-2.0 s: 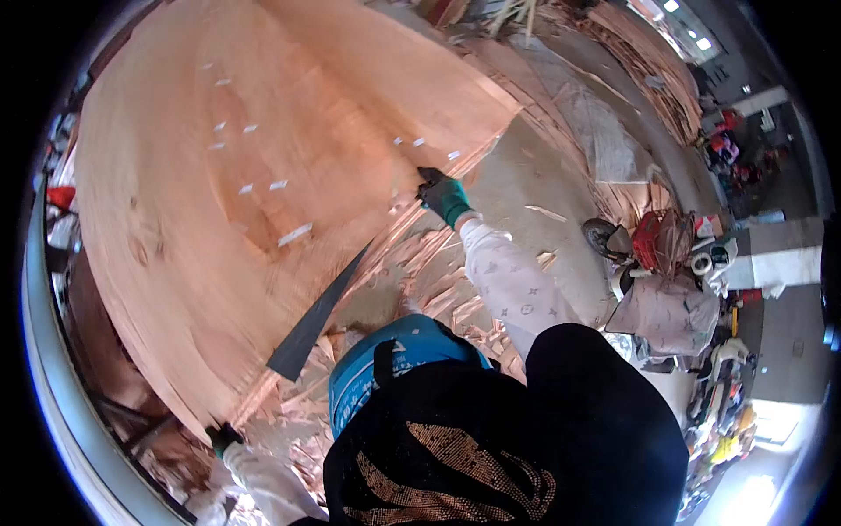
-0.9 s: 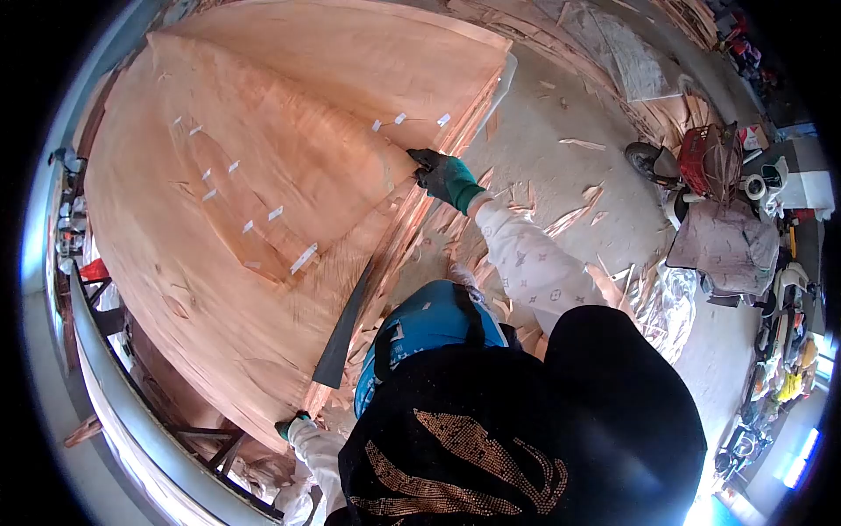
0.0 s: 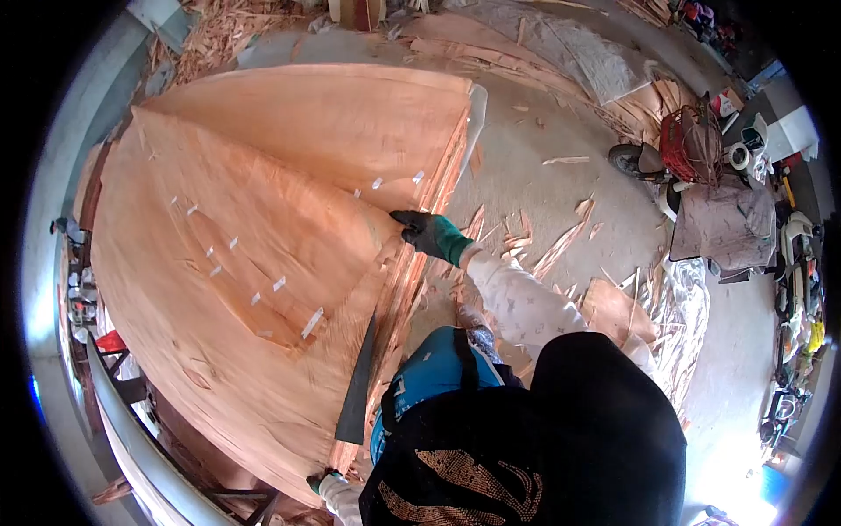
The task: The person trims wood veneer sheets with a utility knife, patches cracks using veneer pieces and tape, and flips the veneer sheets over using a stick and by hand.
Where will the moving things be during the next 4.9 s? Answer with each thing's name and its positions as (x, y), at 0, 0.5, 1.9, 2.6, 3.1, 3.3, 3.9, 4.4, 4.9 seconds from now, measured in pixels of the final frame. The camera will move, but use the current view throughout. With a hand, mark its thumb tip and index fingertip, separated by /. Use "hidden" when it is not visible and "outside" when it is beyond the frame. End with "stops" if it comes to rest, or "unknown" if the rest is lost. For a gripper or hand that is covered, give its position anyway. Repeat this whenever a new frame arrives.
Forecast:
large veneer sheet with tape patches: (256, 256) (254, 249) (268, 236) (269, 281) (279, 275) (277, 275) (277, 271) (248, 265) (236, 251)
long bamboo stick: hidden (420, 234) hidden hidden hidden hidden hidden (399, 246) (438, 199)
left hand: (307, 470)/(311, 465) (306, 467)/(305, 468) (281, 276)/(279, 270) (381, 387)/(373, 385) (360, 396)/(360, 391) (347, 404)/(353, 394) (358, 394)/(354, 386) (349, 399)/(354, 388) (354, 394)/(360, 387)
right hand: (407, 232)/(398, 218) (436, 156)/(441, 146) (400, 220)/(394, 216) (393, 223)/(394, 221) (392, 221)/(394, 222) (394, 222)/(395, 221) (391, 221)/(393, 223) (415, 260)/(423, 262) (469, 213)/(470, 210)

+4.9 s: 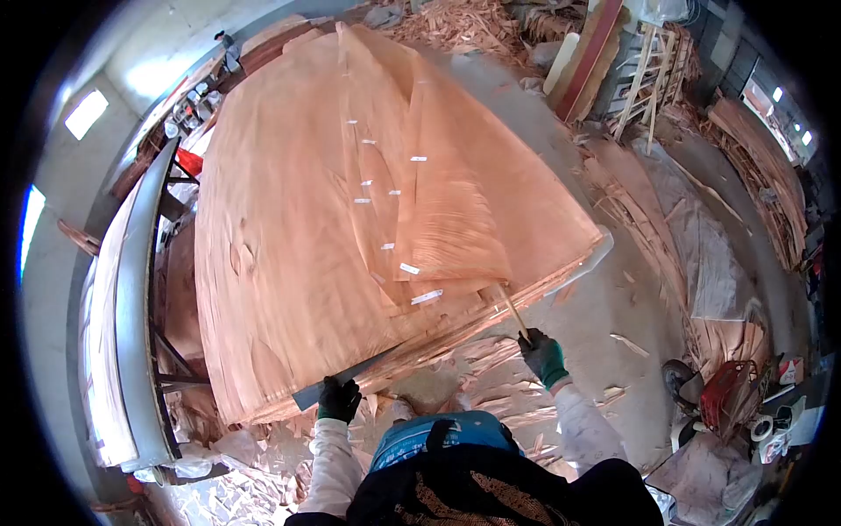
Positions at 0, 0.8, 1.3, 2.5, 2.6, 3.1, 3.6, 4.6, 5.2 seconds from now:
large veneer sheet with tape patches: (348, 217) (353, 205) (357, 211) (383, 217) (388, 215) (382, 219) stops
long bamboo stick: (513, 310) (537, 301) (549, 300) (519, 194) stops
narrow pointed veneer offcut: hidden hidden hidden hidden hidden (504, 175) (502, 173) (459, 187) (542, 323)
left hand: (336, 382)/(344, 381) (363, 401)/(355, 396) (350, 385)/(360, 383) (329, 383)/(338, 380) (335, 379)/(348, 384) (352, 400)/(349, 392) (352, 398)/(350, 394) (362, 401)/(355, 392) (360, 399)/(351, 392)
right hand: (524, 337)/(527, 335) (542, 329)/(544, 326) (556, 343)/(560, 336) (579, 226)/(583, 220) (591, 224)/(596, 216) (566, 222)/(567, 219) (570, 221)/(569, 218) (557, 222)/(554, 218) (608, 352)/(606, 344)

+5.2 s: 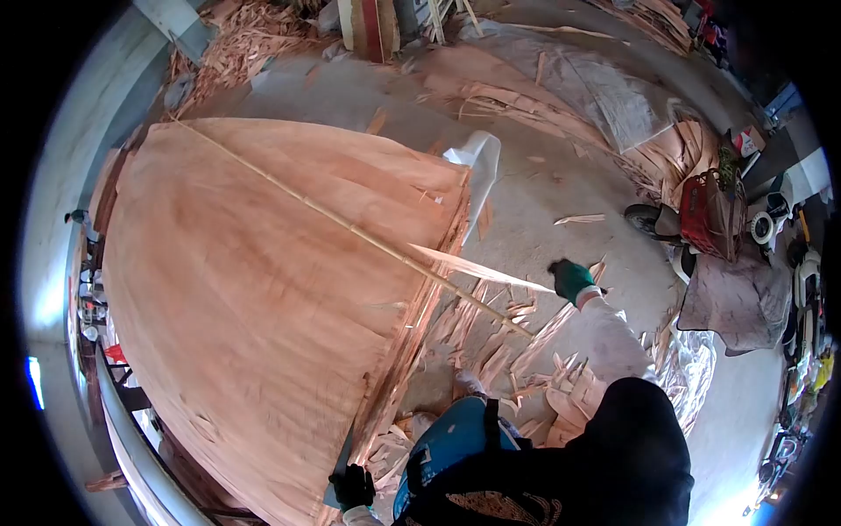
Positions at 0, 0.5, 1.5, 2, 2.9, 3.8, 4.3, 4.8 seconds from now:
large veneer sheet with tape patches: (263, 296) (263, 296) (263, 296) (263, 296) (263, 296) (263, 296) (263, 296) (256, 336)
utility knife: (475, 205) (492, 212) (490, 211) (489, 211) hidden (447, 383) (433, 335) (421, 330)
narrow pointed veneer offcut: (480, 270) (476, 315) stops
left hand: (367, 473)/(357, 472) (368, 474)/(357, 469) (334, 479)/(350, 468) (330, 477)/(348, 466) (330, 478)/(346, 467) (357, 470)/(351, 464) (346, 507)/(338, 502) (322, 519)/(319, 512)
right hand: (554, 278)/(548, 270) (448, 212)/(446, 210) (425, 150)/(428, 146) (436, 200)/(424, 190) (420, 190)/(410, 188) (408, 358)/(399, 346) (408, 293)/(408, 291) (404, 296)/(410, 303)

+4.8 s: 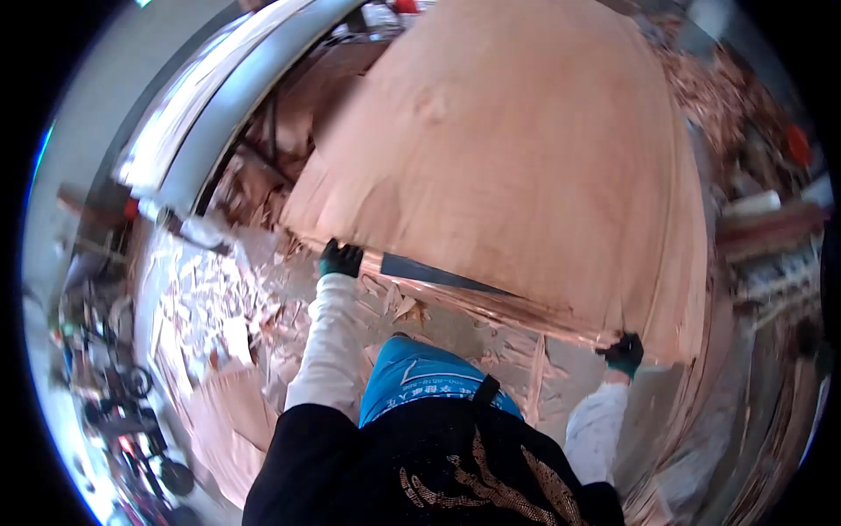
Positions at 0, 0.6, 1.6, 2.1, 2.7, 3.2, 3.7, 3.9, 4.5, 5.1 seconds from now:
large veneer sheet with tape patches: (519, 164) (488, 159) (504, 157) (532, 150) (575, 196) (591, 192) (523, 152) stops
long bamboo stick: (666, 217) (666, 217) (666, 217) (666, 217) (666, 217) (666, 217) (666, 217) (666, 217) (634, 325) (724, 312)
utility knife: (603, 351) (612, 350) (607, 351) (593, 360) (604, 338) (587, 367) (588, 393) (588, 399) (587, 411) hidden
left hand: (341, 246)/(346, 241) (331, 237)/(337, 234) (369, 222)/(377, 227) (381, 247)/(373, 230) (359, 221)/(364, 227) (356, 225)/(367, 231) unknown
right hand: (632, 335)/(629, 342) (642, 321)/(628, 320) (640, 321)/(629, 321) (629, 328)/(621, 324) (625, 325)/(620, 328) (618, 343)/(617, 340) unknown

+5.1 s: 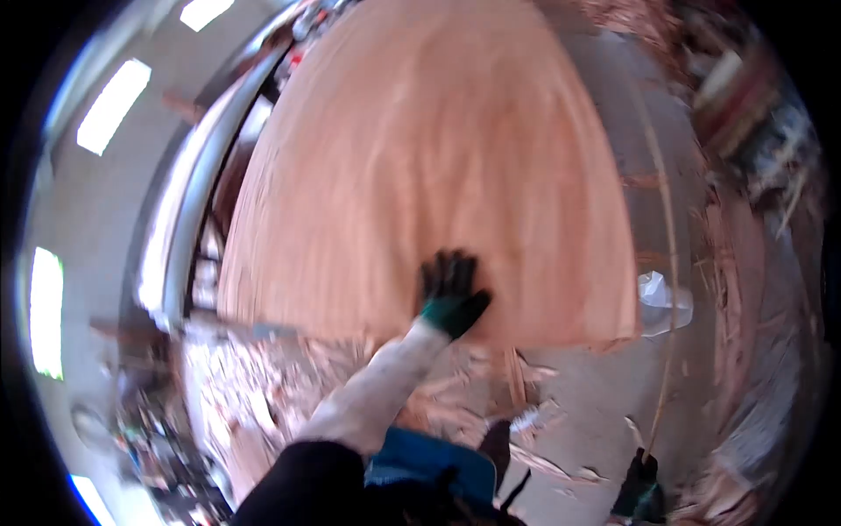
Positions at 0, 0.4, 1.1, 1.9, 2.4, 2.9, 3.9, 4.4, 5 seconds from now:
long bamboo stick: (668, 237) (319, 88) (251, 172) (259, 138) (251, 118) (259, 54) hidden hidden hidden
utility knife: hidden hidden (245, 286) hidden hidden hidden (192, 150) (191, 157) (199, 139)
large cracked veneer sheet: (177, 204) (177, 204) (177, 204) (177, 204) (177, 204) (177, 204) (177, 204) (191, 180) (184, 183)
left hand: (483, 298)/(469, 260) (328, 408)/(332, 379) (218, 399)/(220, 399) (191, 370)/(193, 373) (181, 235)/(177, 235) (188, 240)/(181, 240) (194, 189)/(190, 196) (182, 166)/(186, 169) (177, 182)/(178, 184)
right hand: (634, 456)/(639, 456) (402, 442)/(404, 440) (240, 253)/(241, 253) (265, 253)/(270, 241) (252, 247)/(260, 236) (256, 141)/(259, 142) (193, 149)/(192, 150) (191, 155)/(192, 155) (195, 140)/(194, 142)

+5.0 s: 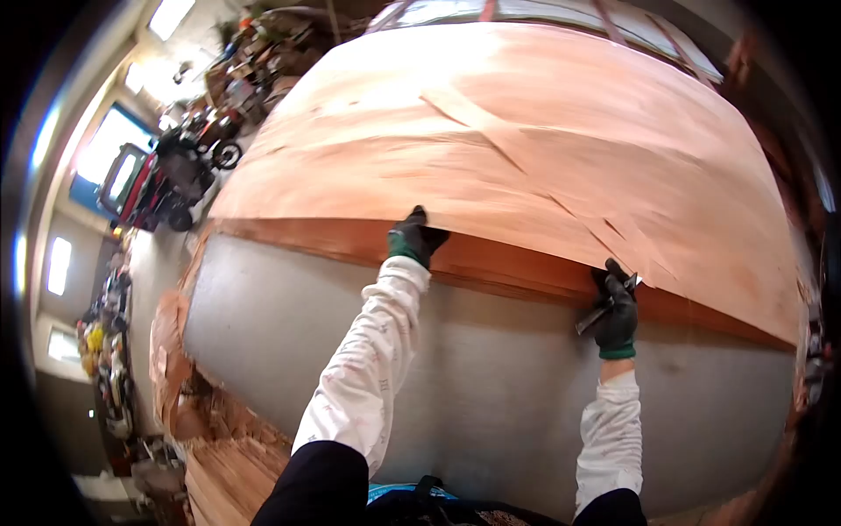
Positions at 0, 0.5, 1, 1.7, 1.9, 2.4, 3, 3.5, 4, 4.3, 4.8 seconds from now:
utility knife: (605, 308) (605, 302) (601, 400) (558, 498) hidden hidden hidden (476, 430) (487, 422) (393, 458) (243, 463)
large cracked veneer sheet: (506, 151) (622, 207) (652, 241) (471, 316) (406, 316) (487, 261) stops
long jagged veneer strip: (519, 158) (519, 158) (519, 158) (519, 158) (519, 158) (519, 158) (519, 158) (519, 158) (469, 312) (408, 346) (308, 415)
left hand: (416, 206)/(422, 205) (423, 262)/(414, 257) (360, 325)/(387, 326) (328, 424)/(340, 417) (338, 442)/(342, 434) (327, 479)/(340, 478) (300, 378)/(278, 358) (316, 392)/(294, 368) (321, 393)/(306, 361) (285, 404)/(269, 370) (229, 417)/(237, 414)
right hand: (614, 278)/(613, 260) (601, 289)/(600, 282) (584, 394)/(587, 380) (567, 482)/(571, 474) (565, 497)/(577, 482) (531, 492)/(549, 481) (557, 415)/(566, 388) (461, 437)/(476, 411) (482, 431)/(492, 420) (392, 466)/(397, 457) (242, 467)/(246, 461)

